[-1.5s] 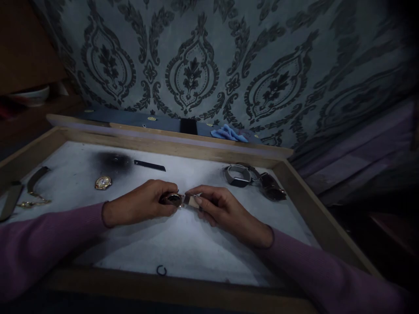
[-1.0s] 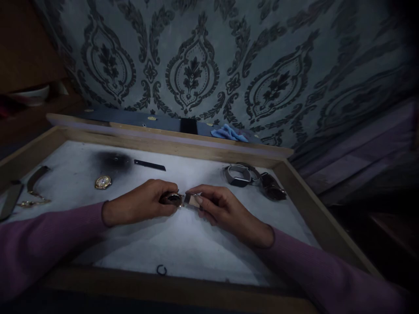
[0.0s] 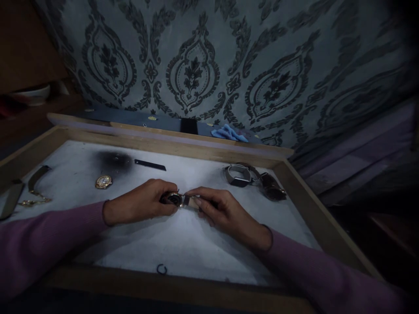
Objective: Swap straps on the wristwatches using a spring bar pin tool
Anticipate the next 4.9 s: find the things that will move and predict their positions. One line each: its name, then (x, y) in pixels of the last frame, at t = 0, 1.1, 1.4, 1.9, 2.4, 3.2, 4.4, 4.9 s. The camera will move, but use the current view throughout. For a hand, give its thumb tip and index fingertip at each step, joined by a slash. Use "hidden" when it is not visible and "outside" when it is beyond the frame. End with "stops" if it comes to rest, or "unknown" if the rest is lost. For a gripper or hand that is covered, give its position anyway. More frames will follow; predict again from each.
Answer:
thin metal spring bar tool: (194, 196) (193, 202) (193, 204) (192, 207) (193, 206) (192, 206) (192, 208) (191, 209)
left hand: (174, 209)/(170, 209) (183, 219)/(176, 217) (180, 219)/(171, 221) (185, 217)/(175, 223) (183, 217)/(176, 222) (182, 220)/(179, 223) stops
right hand: (196, 201)/(181, 197) (197, 208)/(179, 205) (195, 209)/(178, 206) (195, 212)/(180, 211) (192, 210)/(189, 213) (188, 211)/(188, 217) stops

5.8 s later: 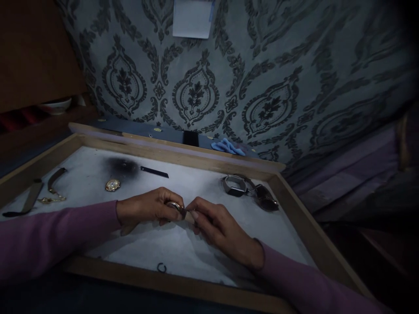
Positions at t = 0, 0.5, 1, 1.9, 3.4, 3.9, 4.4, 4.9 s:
right hand: (191, 212)/(188, 220) (194, 213)/(190, 219) (193, 212)/(190, 219) (193, 212)/(188, 213) (192, 216)/(196, 226) (191, 215)/(193, 225) stops

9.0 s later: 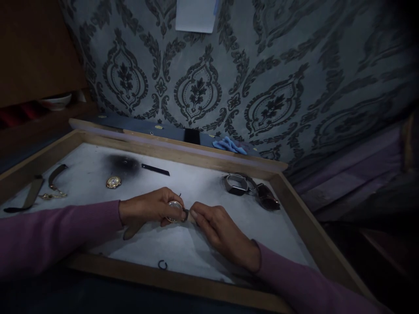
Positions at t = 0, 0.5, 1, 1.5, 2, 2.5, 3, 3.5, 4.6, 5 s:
left hand: (186, 218)/(180, 222) (188, 217)/(184, 219) (190, 218)/(183, 220) (190, 219)/(184, 220) (188, 220)/(182, 221) (188, 218)/(182, 220) (187, 220)/(182, 220) (188, 218)/(181, 219) (184, 230)/(175, 224) (183, 230)/(175, 224)

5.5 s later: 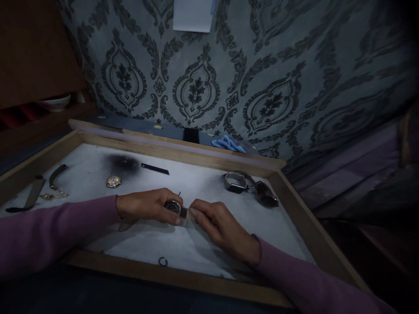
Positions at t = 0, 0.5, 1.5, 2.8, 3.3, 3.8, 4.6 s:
wristwatch with brown leather strap: (174, 208) (173, 209) (178, 208) (168, 216) (171, 224) (172, 249) (176, 239)
left hand: (186, 226)/(176, 221) (185, 226)/(176, 222) (169, 204)/(166, 209) (152, 231)/(152, 222) (169, 225)/(173, 228) (172, 246)/(167, 253) (181, 213)/(174, 221)
right hand: (190, 211)/(196, 226) (189, 210)/(196, 226) (204, 195)/(207, 206) (205, 218)/(201, 214) (203, 227)/(202, 213) (191, 261)/(179, 253) (203, 223)/(187, 228)

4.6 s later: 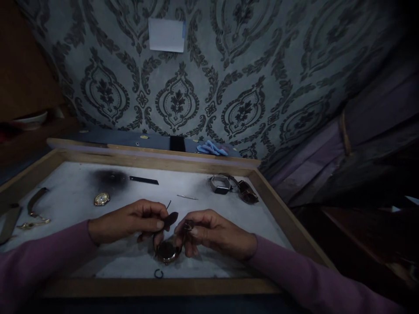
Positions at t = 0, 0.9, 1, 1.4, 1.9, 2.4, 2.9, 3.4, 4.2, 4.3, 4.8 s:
wristwatch with brown leather strap: (168, 249) (168, 243) (168, 244) (167, 246) (165, 245) (170, 236) (169, 231) (170, 228) (167, 217) stops
left hand: (170, 223)/(166, 231) (170, 229)/(159, 242) (170, 229)/(158, 243) (169, 231)/(160, 245) (170, 229)/(172, 231) (173, 234)/(173, 229) (161, 225)/(161, 227) (168, 222)/(170, 226) (165, 206)/(159, 212) (166, 210)/(160, 216) (168, 213)/(161, 216)
right hand: (191, 230)/(178, 236) (181, 233)/(179, 236) (181, 235)/(177, 234) (182, 235)/(172, 236) (179, 238)/(171, 236) (170, 228)/(173, 232) (177, 225)/(181, 225) (178, 223)/(180, 221) (173, 225)/(172, 218) (172, 226)/(170, 219) (170, 228)/(171, 218)

